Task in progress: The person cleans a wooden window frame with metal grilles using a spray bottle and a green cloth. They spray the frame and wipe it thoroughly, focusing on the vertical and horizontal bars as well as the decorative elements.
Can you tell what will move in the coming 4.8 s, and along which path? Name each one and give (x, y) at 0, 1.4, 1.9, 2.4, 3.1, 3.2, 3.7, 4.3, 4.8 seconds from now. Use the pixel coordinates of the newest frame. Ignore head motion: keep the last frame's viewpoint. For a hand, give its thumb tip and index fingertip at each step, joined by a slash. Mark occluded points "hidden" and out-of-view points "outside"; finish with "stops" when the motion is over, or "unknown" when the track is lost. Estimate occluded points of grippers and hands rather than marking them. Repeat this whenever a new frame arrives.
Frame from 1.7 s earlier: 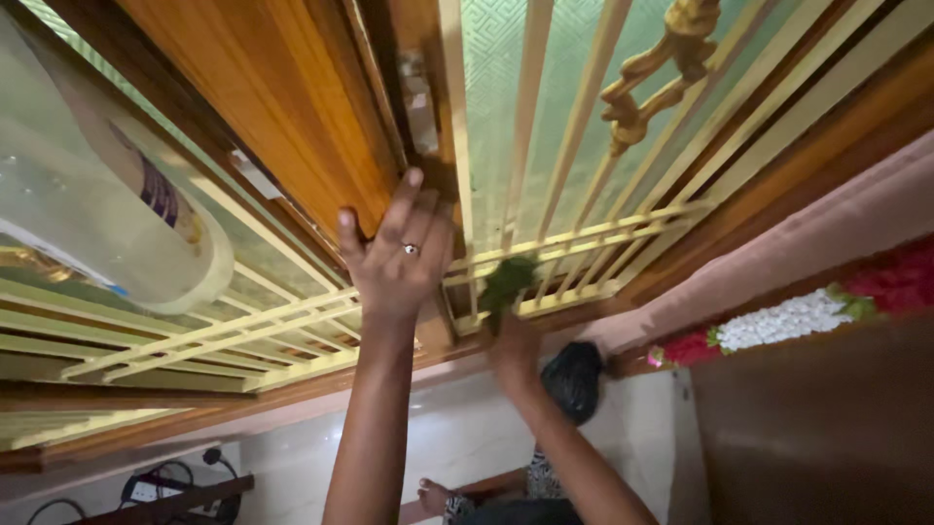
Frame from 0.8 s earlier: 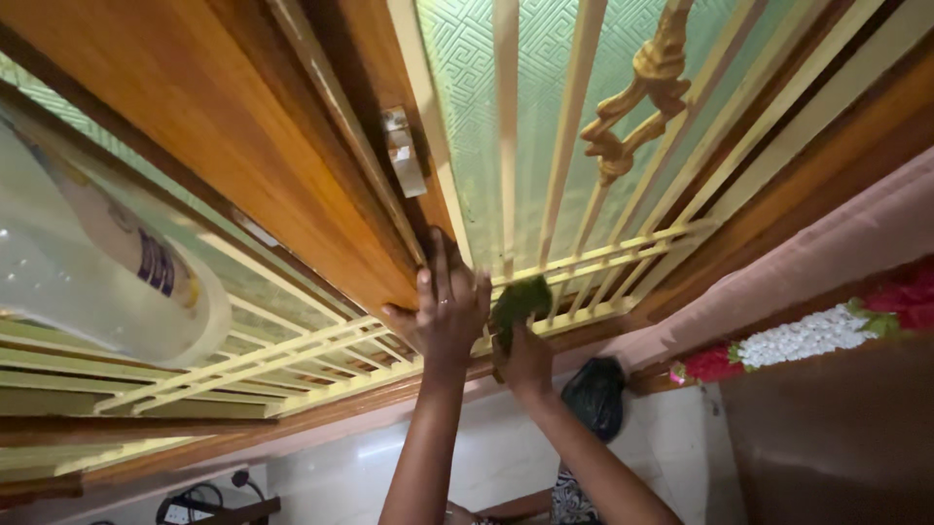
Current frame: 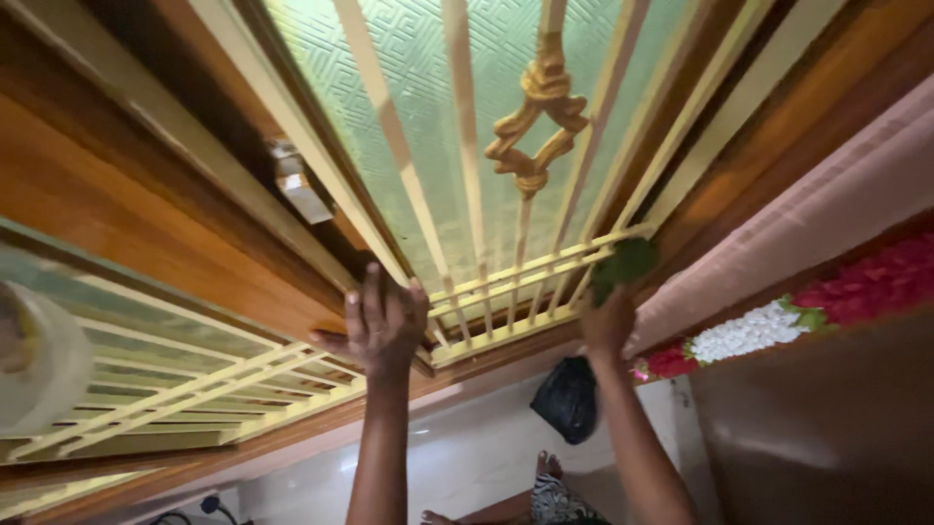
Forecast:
green cloth: (623, 267) outside hidden hidden hidden hidden hidden hidden hidden
left hand: (409, 282)/(385, 282) (414, 285)/(367, 265) unknown
right hand: (587, 287)/(608, 284) (582, 26)/outside unknown

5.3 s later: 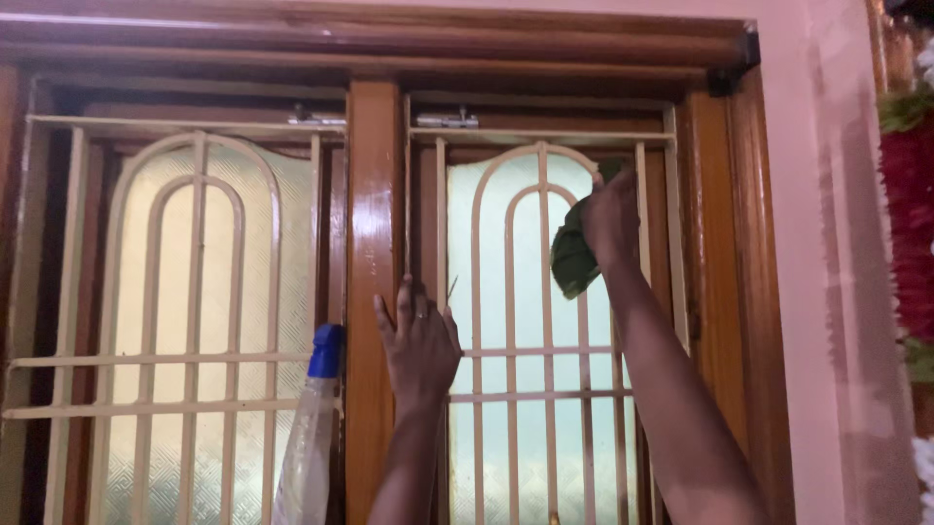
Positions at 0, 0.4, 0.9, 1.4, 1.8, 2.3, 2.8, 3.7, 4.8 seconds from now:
green cloth: (578, 245) (583, 335) (516, 257) (519, 286) (479, 352) (438, 243) (469, 252) (407, 245) (377, 299)
left hand: (447, 310)/(421, 296) (431, 327)/(409, 313) (403, 345)/(399, 350) (378, 344)/(376, 357) (365, 355)/(356, 359) (367, 355)/(362, 347) (364, 364)/(358, 338) (375, 383)/(367, 348) (386, 376)/(379, 336)
right hand: (594, 176)/(615, 170) (594, 278)/(608, 267) (507, 189)/(521, 187) (529, 222)/(535, 247) (488, 315)/(500, 314) (408, 225)/(432, 190) (452, 249)/(459, 214) (367, 239)/(398, 199) (358, 322)/(368, 289)

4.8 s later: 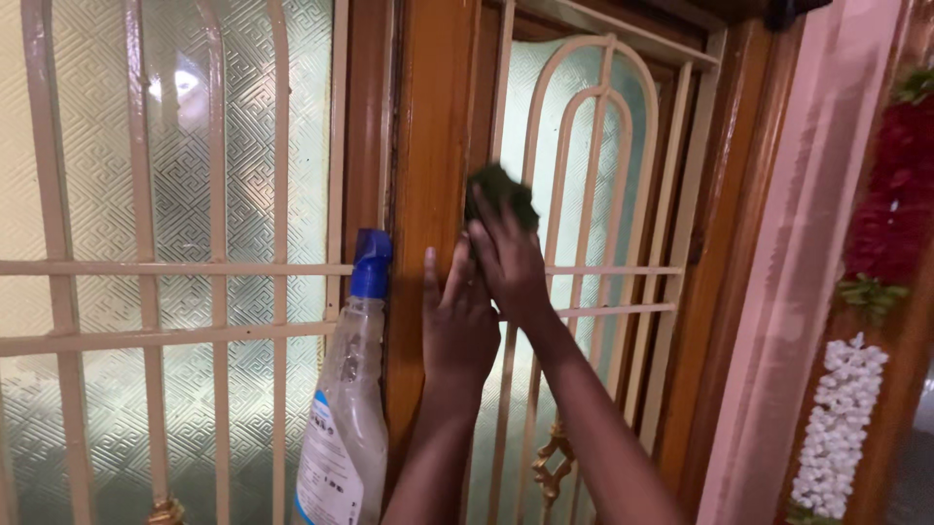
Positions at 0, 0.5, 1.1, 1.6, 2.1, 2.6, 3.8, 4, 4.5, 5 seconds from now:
green cloth: (501, 201) (531, 252) (523, 251) (596, 216) (641, 211) (597, 105) (548, 228) (581, 235) (535, 119) (533, 188)
left hand: (486, 295)/(478, 247) (498, 299)/(491, 262) (497, 303)/(495, 261) (561, 229)/(547, 205) (510, 228)/(527, 160) (508, 221)/(511, 158) (528, 255)/(508, 203) (532, 278)/(511, 229) (547, 312)/(552, 261) (471, 262)/(413, 216)
right hand: (476, 229)/(478, 187) (486, 274)/(506, 226) (498, 284)/(494, 245) (554, 228)/(586, 198) (628, 224)/(630, 198) (542, 84)/(594, 57) (526, 271)/(531, 251) (571, 265)/(575, 222) (501, 110)/(515, 63) (520, 232)/(516, 185)

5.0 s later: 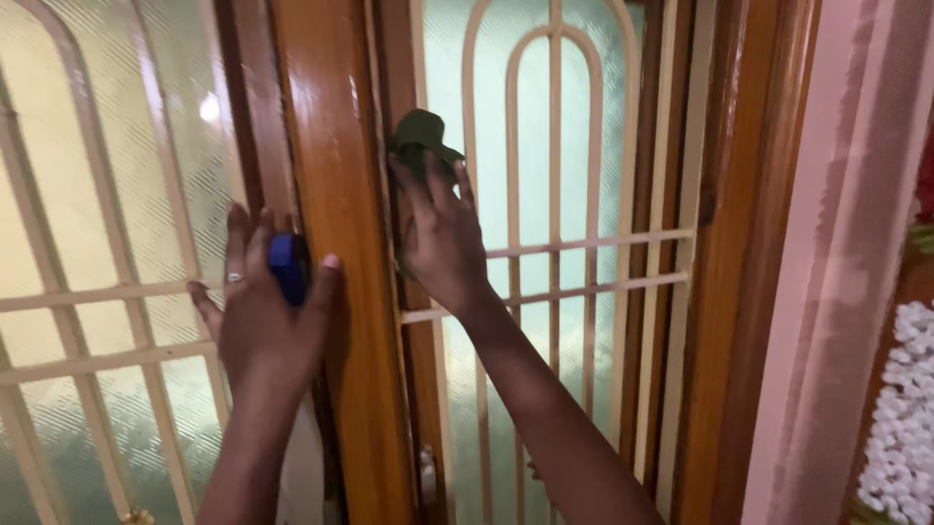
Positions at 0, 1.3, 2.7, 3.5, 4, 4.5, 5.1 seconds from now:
green cloth: (425, 157) (792, 204) (856, 209) (820, 256) (773, 343) outside (771, 332)
clear spray bottle with blue nozzle: (296, 416) (608, 409) (771, 162) (664, 386) (661, 500) outside (671, 457)
left hand: (331, 259)/(255, 213) (680, 269)/(659, 266) outside (771, 274)/(762, 279) (721, 412)/(705, 402) (717, 487)/(698, 485) (731, 365)/(715, 345)
right hand: (420, 212)/(399, 157) (771, 222)/(791, 189) (762, 239)/(840, 179) (741, 280)/(810, 230) (707, 365)/(759, 330) outside/(716, 516) (723, 363)/(746, 314)

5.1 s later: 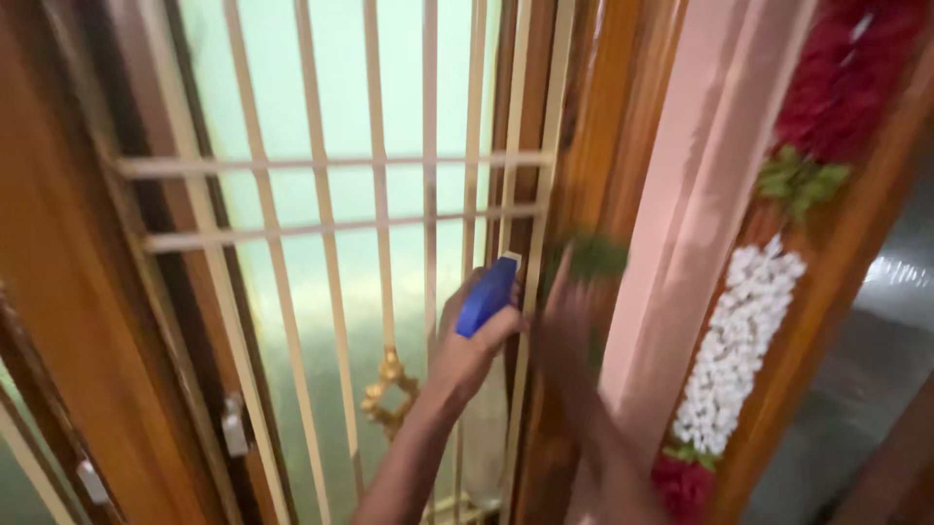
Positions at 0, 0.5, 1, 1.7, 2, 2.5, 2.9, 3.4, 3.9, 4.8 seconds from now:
green cloth: (588, 268) (592, 166) outside outside outside outside outside outside outside outside
clear spray bottle with blue nozzle: (485, 401) (436, 263) (409, 126) outside outside outside outside outside outside outside
left hand: (518, 308)/(511, 284) (493, 49)/(500, 71) outside outside outside outside outside outside outside unknown
right hand: (535, 303)/(569, 248) (544, 191)/(580, 132) outside outside outside outside outside outside unknown

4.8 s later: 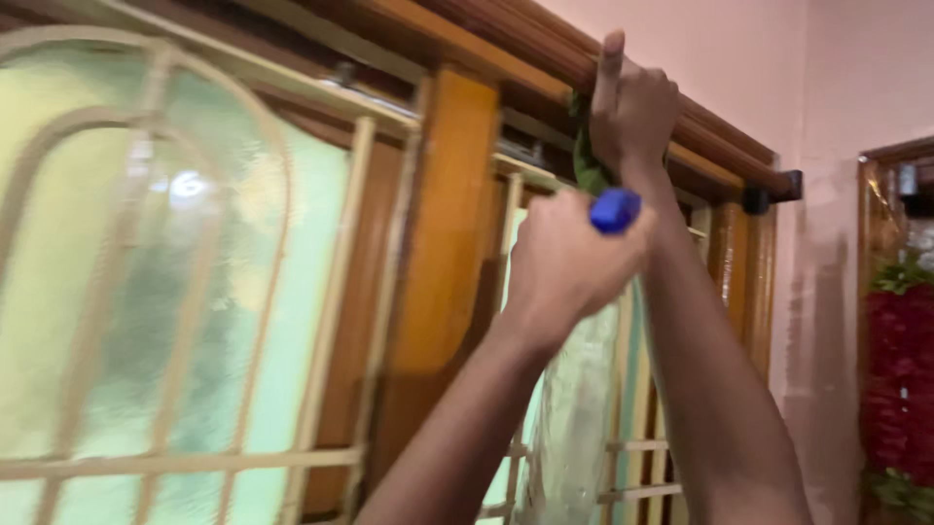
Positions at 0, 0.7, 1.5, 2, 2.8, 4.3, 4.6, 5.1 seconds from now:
green cloth: (588, 149) (234, 27) (203, 97) outside outside (512, 168) (460, 108) (527, 129)
clear spray bottle with blue nozzle: (576, 386) outside outside outside outside (135, 462) (50, 361) (129, 301)
left hand: (648, 219)/(608, 258) outside outside outside outside (282, 207)/(266, 221) outside/(133, 66) outside
right hand: (619, 60)/(613, 120) outside outside/(239, 16) outside outside (498, 176)/(511, 162) (459, 121)/(479, 119) (513, 138)/(528, 106)

